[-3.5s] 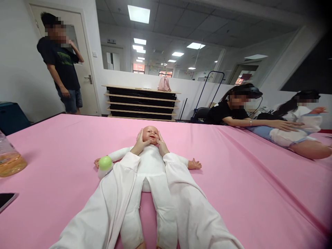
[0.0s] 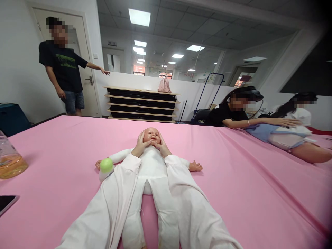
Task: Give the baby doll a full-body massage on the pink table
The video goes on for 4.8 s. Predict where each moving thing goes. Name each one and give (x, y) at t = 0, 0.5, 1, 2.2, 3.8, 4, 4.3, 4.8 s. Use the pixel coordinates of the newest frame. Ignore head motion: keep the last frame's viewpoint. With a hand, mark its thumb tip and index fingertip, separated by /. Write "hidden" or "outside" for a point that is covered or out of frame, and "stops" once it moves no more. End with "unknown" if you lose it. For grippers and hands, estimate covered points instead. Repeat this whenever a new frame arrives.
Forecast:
left hand: (152, 141)/(145, 130) (150, 138)/(145, 130) (150, 139)/(145, 130) (150, 139)/(145, 130) (152, 141)/(144, 130) (147, 137)/(144, 131) (147, 138)/(139, 128) (132, 174)/(135, 163)

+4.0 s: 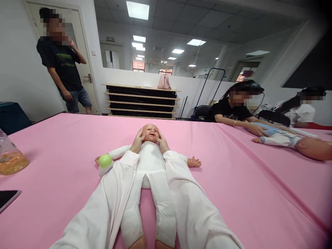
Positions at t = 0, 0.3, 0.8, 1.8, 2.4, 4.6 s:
left hand: (146, 133)/(143, 127) (146, 135)/(138, 125) (131, 169)/(134, 158) (129, 168)/(133, 161) stops

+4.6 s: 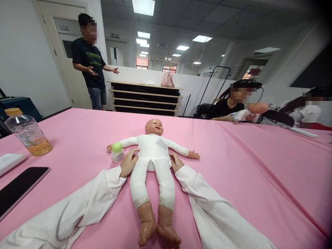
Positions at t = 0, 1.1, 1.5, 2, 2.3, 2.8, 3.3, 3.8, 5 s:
small bottle with green cap: (117, 153) (117, 153) (117, 153) (117, 153) (117, 153) (119, 149) (167, 161) (123, 152) (107, 166)
left hand: (137, 156)/(140, 150) (137, 155)/(140, 150) (137, 155)/(140, 150) (136, 156)/(140, 152) (129, 157)/(131, 149) (125, 151)/(117, 146) (167, 171)/(179, 173) (128, 158)/(122, 149) (166, 197)/(175, 174)

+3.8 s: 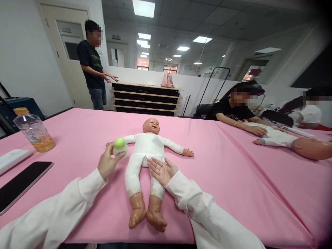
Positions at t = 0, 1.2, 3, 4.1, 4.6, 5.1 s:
small bottle with green cap: (120, 148) (106, 161) stops
left hand: (125, 153)/(120, 145) (155, 184)/(164, 165) (147, 149)/(151, 150) (144, 146)/(150, 145) (149, 149)/(152, 153) (150, 150)/(157, 149)

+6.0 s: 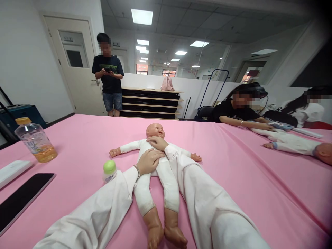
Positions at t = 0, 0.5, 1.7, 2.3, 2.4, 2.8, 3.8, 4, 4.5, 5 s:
left hand: (158, 159)/(166, 157) (157, 161)/(159, 164) (159, 163)/(164, 165) (153, 155)/(159, 154) (152, 153)/(158, 153) (158, 142)/(160, 138) (149, 142)/(146, 138) (145, 144)/(142, 141) (148, 142)/(146, 137) (138, 145)/(131, 138)
right hand: (150, 143)/(145, 143) (152, 150)/(151, 151) (154, 150)/(146, 153) (158, 146)/(152, 143) (157, 148)/(153, 145) (158, 147)/(155, 145) (162, 144)/(166, 140) (167, 147)/(170, 144) (164, 145)/(169, 140) (181, 151)/(186, 145)

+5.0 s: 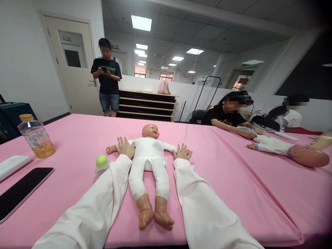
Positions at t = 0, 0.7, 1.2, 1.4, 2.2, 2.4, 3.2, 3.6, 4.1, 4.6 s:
left hand: (134, 143)/(127, 137) (139, 194)/(149, 187) (130, 217)/(142, 212) (138, 175)/(145, 166) (147, 171)/(150, 158) (141, 204)/(149, 186) (139, 209)/(149, 193) (145, 173)/(150, 163) (136, 222)/(148, 207) (158, 166)/(163, 168)
right hand: (173, 150)/(178, 144) (158, 188)/(150, 180) (166, 219)/(152, 205) (156, 171)/(151, 157) (151, 169)/(148, 156) (155, 202)/(149, 182) (159, 209)/(149, 190) (154, 172)/(149, 161) (165, 225)/(154, 203) (144, 150)/(140, 149)

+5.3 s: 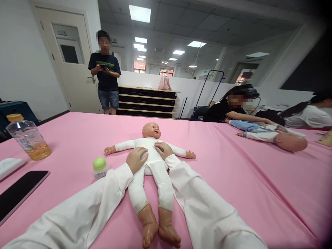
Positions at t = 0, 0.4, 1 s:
left hand: (148, 153)/(149, 152) (160, 166)/(162, 166) (151, 156)/(149, 156)
right hand: (155, 147)/(152, 145) (136, 152)/(134, 152) (154, 147)/(149, 147)

